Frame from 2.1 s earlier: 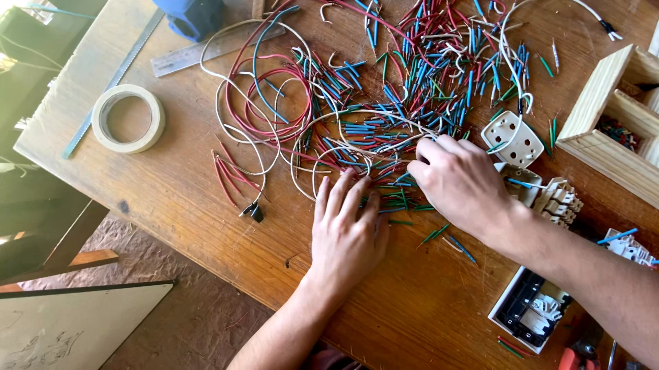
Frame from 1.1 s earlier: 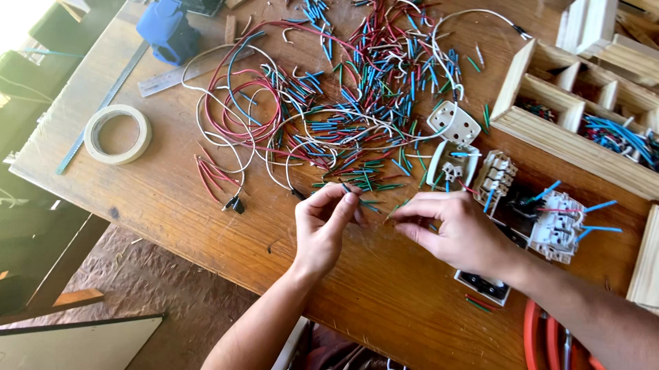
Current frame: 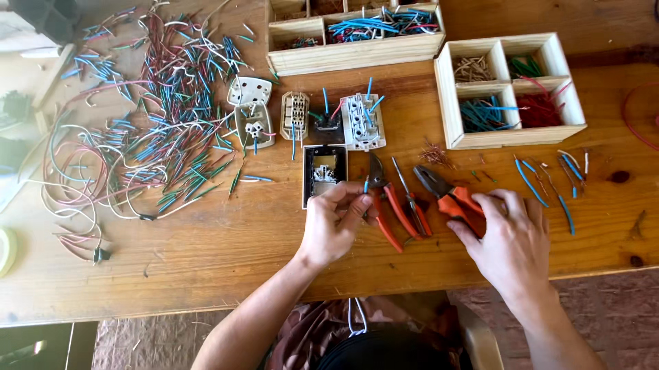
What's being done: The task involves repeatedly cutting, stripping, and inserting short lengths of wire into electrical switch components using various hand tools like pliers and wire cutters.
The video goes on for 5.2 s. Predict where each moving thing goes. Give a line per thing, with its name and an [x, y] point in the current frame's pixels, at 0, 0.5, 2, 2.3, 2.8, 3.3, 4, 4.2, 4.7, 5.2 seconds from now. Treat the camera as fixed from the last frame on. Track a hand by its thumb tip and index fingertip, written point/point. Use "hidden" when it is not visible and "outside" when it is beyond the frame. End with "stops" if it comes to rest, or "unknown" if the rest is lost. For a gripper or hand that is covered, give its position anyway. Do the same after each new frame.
short blue wire piece: [367, 186] [428, 175] hidden hidden hidden hidden [459, 176] [448, 171] [445, 174] hidden
orange and black combination pliers: [449, 197] [481, 196] [487, 221] [480, 221] [473, 203] [478, 205] [496, 199] [508, 193] [497, 201] [486, 206]
left hand: [368, 199]/[371, 196] [424, 186]/[429, 186] [483, 193]/[473, 200] [479, 197]/[472, 199] [464, 178]/[462, 185] [455, 183]/[454, 193] [457, 179]/[466, 195] [444, 170]/[453, 181] [444, 180]/[441, 174] [453, 187]/[446, 181]
right hand: [451, 225]/[471, 197] [478, 225]/[479, 226] [490, 245]/[496, 209] [481, 240]/[492, 226] [480, 228]/[483, 224] [494, 232]/[483, 193] [502, 231]/[479, 190] [504, 227]/[487, 203] [489, 230]/[487, 198] [483, 229]/[493, 172]

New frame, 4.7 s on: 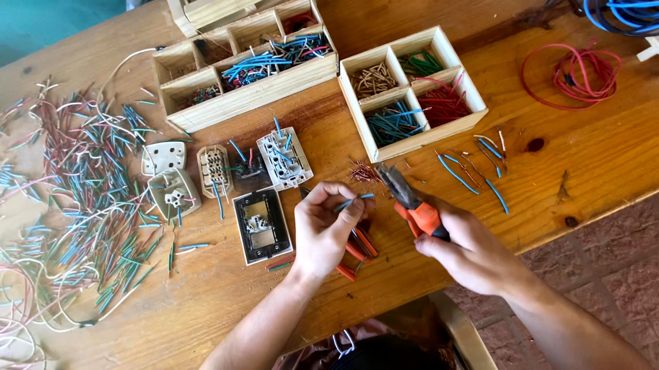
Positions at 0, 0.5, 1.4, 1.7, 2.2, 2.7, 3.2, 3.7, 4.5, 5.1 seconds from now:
orange and black combination pliers: [416, 211] [408, 219] [401, 218] [401, 215] [403, 211] [399, 209] [399, 207] [403, 208] [394, 211] [387, 211]
left hand: [362, 203]/[359, 197] [372, 209]/[364, 206] [374, 214]/[372, 211] [371, 212]/[371, 210] [373, 210]/[375, 213] [371, 206]/[377, 212] [366, 208]/[372, 218] [367, 204]/[380, 215] [354, 212]/[371, 225] [351, 210]/[367, 224]
right hand: [415, 243]/[408, 209] [412, 241]/[403, 185] [409, 236]/[404, 185] [410, 229]/[403, 192] [402, 217]/[407, 211] [407, 217]/[401, 202] [406, 217]/[387, 194] [417, 222]/[377, 195] [411, 228]/[392, 231] [388, 223]/[370, 222]

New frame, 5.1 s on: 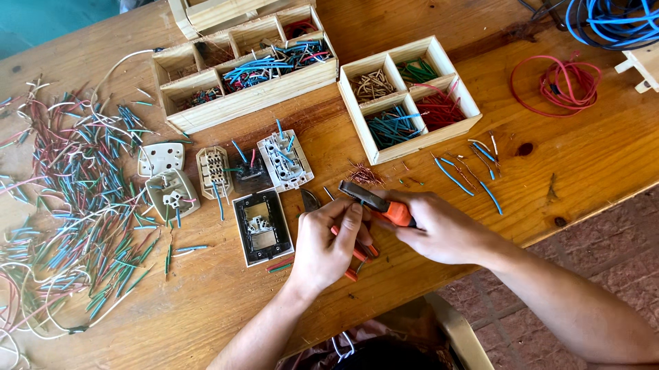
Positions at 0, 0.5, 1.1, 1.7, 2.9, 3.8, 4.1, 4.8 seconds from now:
short blue wire piece: [357, 202] hidden hidden hidden [353, 201] [294, 218] [287, 219] [295, 222]
orange and black combination pliers: [390, 210] [393, 211] [397, 214] [391, 211] [390, 208] [365, 208] stops
red-handled cutting shears: [335, 231] [335, 231] [335, 231] [335, 231] [335, 231] [335, 231] [321, 227] [349, 205]
left hand: [356, 208]/[372, 222] [357, 211]/[372, 224] [360, 213]/[375, 229] [354, 209]/[370, 222] [347, 206]/[366, 220] [296, 224]/[296, 225] [288, 227]/[295, 223] [293, 228]/[297, 222]
right hand: [391, 221]/[374, 221] [389, 226]/[365, 188] [388, 229]/[371, 192] [380, 227]/[361, 180] [377, 221]/[371, 208] [360, 229]/[359, 211] [322, 254]/[325, 219] [351, 222]/[343, 188]

